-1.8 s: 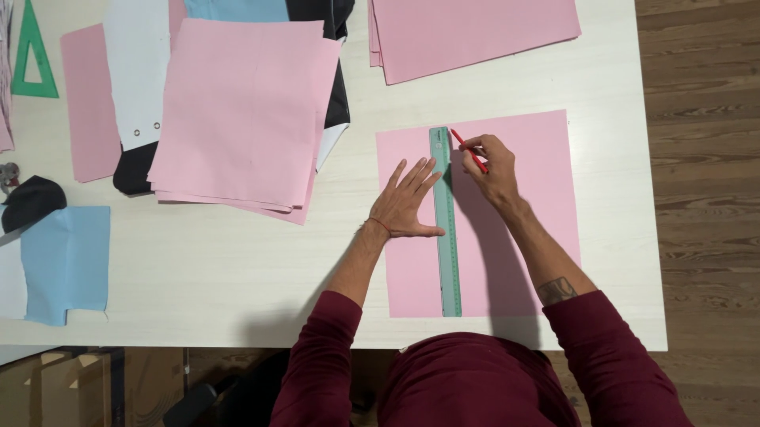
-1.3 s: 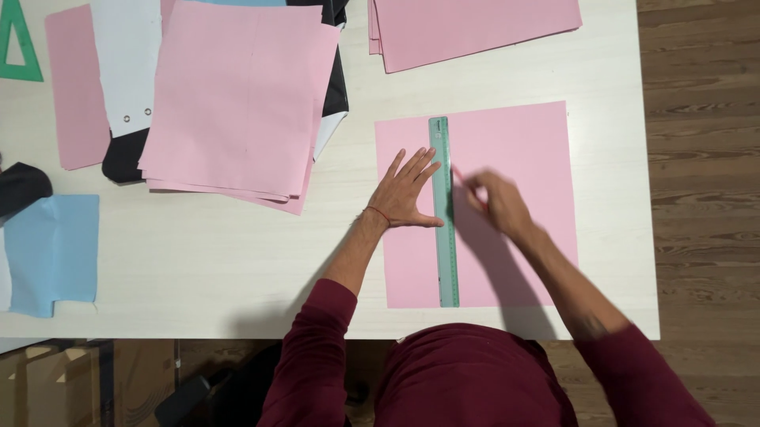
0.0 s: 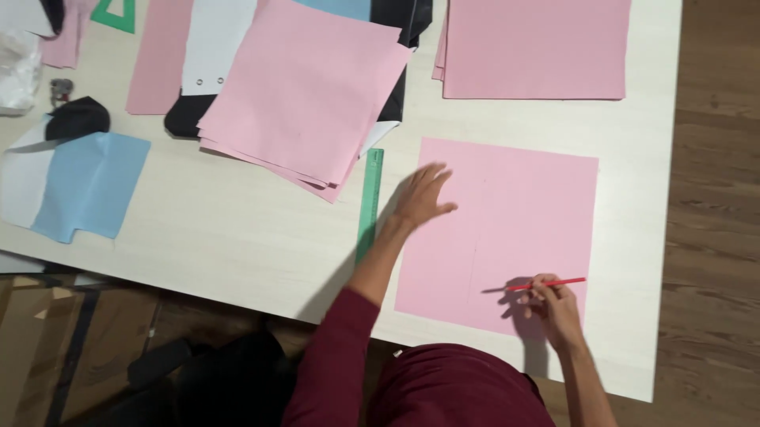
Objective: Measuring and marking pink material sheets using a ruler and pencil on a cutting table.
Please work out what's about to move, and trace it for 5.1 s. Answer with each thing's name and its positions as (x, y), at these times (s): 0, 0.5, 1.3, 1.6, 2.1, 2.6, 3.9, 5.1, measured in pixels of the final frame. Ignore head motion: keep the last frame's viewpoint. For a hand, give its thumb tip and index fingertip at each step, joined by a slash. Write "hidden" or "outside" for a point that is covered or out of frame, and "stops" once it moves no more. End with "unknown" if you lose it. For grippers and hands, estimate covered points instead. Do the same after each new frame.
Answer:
red pencil: (546, 283) (561, 304) (563, 295) (576, 307) (606, 337) (614, 327) (682, 318) (535, 294)
pink square sheet: (498, 237) (495, 238) (296, 99) stops
pink square sheet: (537, 36) (537, 36) (537, 36) (537, 36) (537, 36) outside (611, 214) (501, 254)
left hand: (451, 209)/(448, 171) (479, 167)/(464, 162) (272, 153)/(274, 165) (292, 139)/(267, 142) (483, 99)/(483, 68) (482, 94)/(482, 92) (475, 114)/(474, 108) (358, 236)/(349, 223)
right hand: (534, 281)/(534, 280) (553, 303)/(546, 300) (553, 294)/(547, 290) (567, 305)/(561, 301) (598, 330)/(591, 325) (604, 323)/(599, 317) (659, 314)/(632, 328) (534, 307)/(538, 312)

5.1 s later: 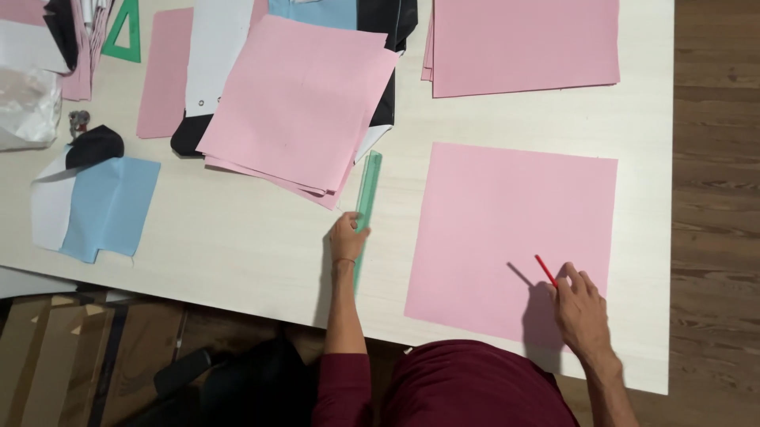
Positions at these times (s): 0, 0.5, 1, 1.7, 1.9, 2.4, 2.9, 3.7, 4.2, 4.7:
green straight ruler: (363, 223) (467, 230) (506, 266) (504, 267) (503, 265) (501, 266) (504, 263) (502, 265) (498, 280) (498, 285)
red pencil: (551, 278) (580, 272) (638, 296) (609, 303) (606, 304) (597, 301) (607, 286) (577, 252) (537, 266) (542, 275)
left hand: (368, 230)/(358, 218) (445, 220)/(430, 215) (468, 290)/(463, 288) (447, 295)/(440, 264) (449, 291)/(443, 264) (450, 293)/(442, 265) (453, 301)/(441, 266) (451, 300)/(439, 266) (446, 313)/(437, 280) (444, 321)/(437, 289)
right hand: (550, 291)/(556, 296) (559, 277)/(553, 263) (602, 293)/(601, 294) (584, 304)/(603, 289) (576, 302)/(602, 289) (575, 299)/(599, 287) (582, 293)/(603, 274) (547, 232)/(542, 233) (497, 253)/(504, 251) (501, 262)/(508, 260)

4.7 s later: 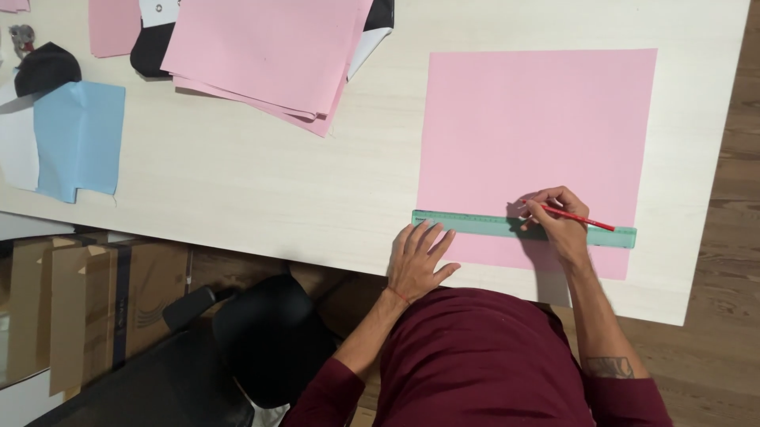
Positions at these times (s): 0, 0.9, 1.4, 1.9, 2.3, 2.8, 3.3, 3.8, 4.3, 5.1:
green straight ruler: (522, 228) (527, 231) (529, 232) (530, 232) (531, 223) (537, 139) (537, 134) stops
red pencil: (574, 217) (545, 218) (543, 219) (544, 219) (611, 198) (577, 189) (577, 189) (621, 126) (555, 123) (555, 124)
left hand: (461, 265)/(454, 232) (464, 265)/(456, 235) (464, 265)/(457, 234) (464, 265)/(457, 235) (468, 261)/(460, 226) (477, 181)/(467, 145) stops
right hand: (528, 202)/(535, 201) (509, 221)/(516, 217) (510, 221)/(518, 219) (511, 221)/(519, 219) (573, 174)/(581, 172) (586, 158)/(578, 150) (589, 153)/(578, 143) (580, 107)/(579, 111) (521, 130)/(530, 127) (522, 129)/(531, 126)

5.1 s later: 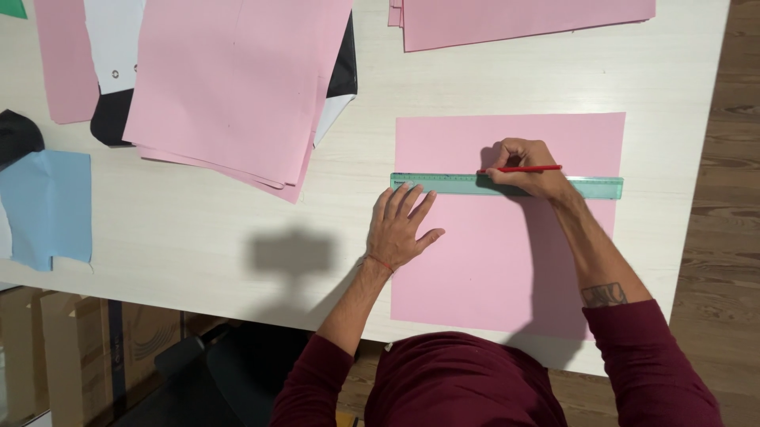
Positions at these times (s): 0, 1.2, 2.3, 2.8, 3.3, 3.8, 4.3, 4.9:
green straight ruler: (507, 185) (464, 205) (463, 206) (463, 212) (465, 209) (438, 202) (368, 220) (368, 220)
red pencil: (520, 170) (609, 236) (606, 230) (507, 143) (500, 211) (533, 328) (628, 319) (627, 338)
pink square sheet: (505, 223) (505, 223) (505, 223) (505, 223) (505, 223) (505, 223) (505, 223) (522, 231)
left hand: (445, 231)/(433, 193) (468, 255)/(473, 177) (465, 258)/(471, 179) (464, 259)/(468, 181) (463, 261)/(468, 182) (435, 255)/(436, 175) (407, 232)/(389, 158) (487, 137)/(477, 128)
right hand: (488, 174)/(497, 171) (580, 214)/(590, 221) (576, 210)/(586, 214) (496, 136)/(503, 133) (487, 204)/(490, 205) (518, 327)/(516, 319) (632, 296)/(612, 317) (638, 314)/(608, 323)

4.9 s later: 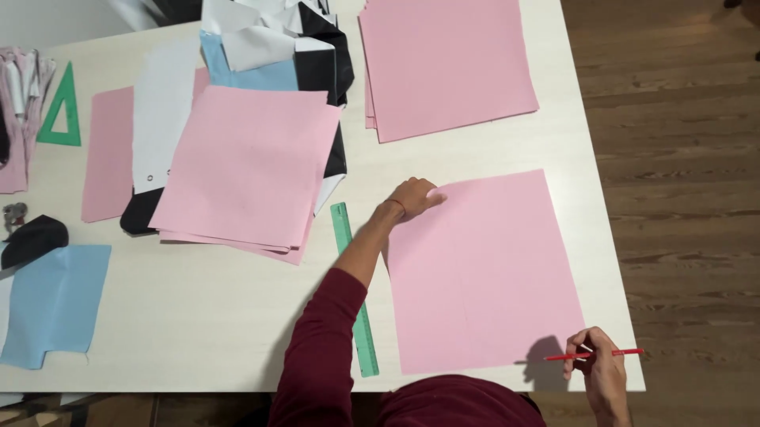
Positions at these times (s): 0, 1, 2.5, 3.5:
red pencil: (594, 355) (591, 331) (564, 346) (551, 311)
pink square sheet: (483, 274) (245, 172) stops
pink square sheet: (449, 56) (449, 56) (466, 125) (472, 276)
left hand: (440, 201)/(432, 198) (235, 236)/(216, 251) (437, 188)/(462, 180) (377, 296)/(369, 299)
right hand: (595, 331)/(574, 344) (588, 308)/(570, 322) (566, 322)/(544, 336) (554, 307)/(540, 286)

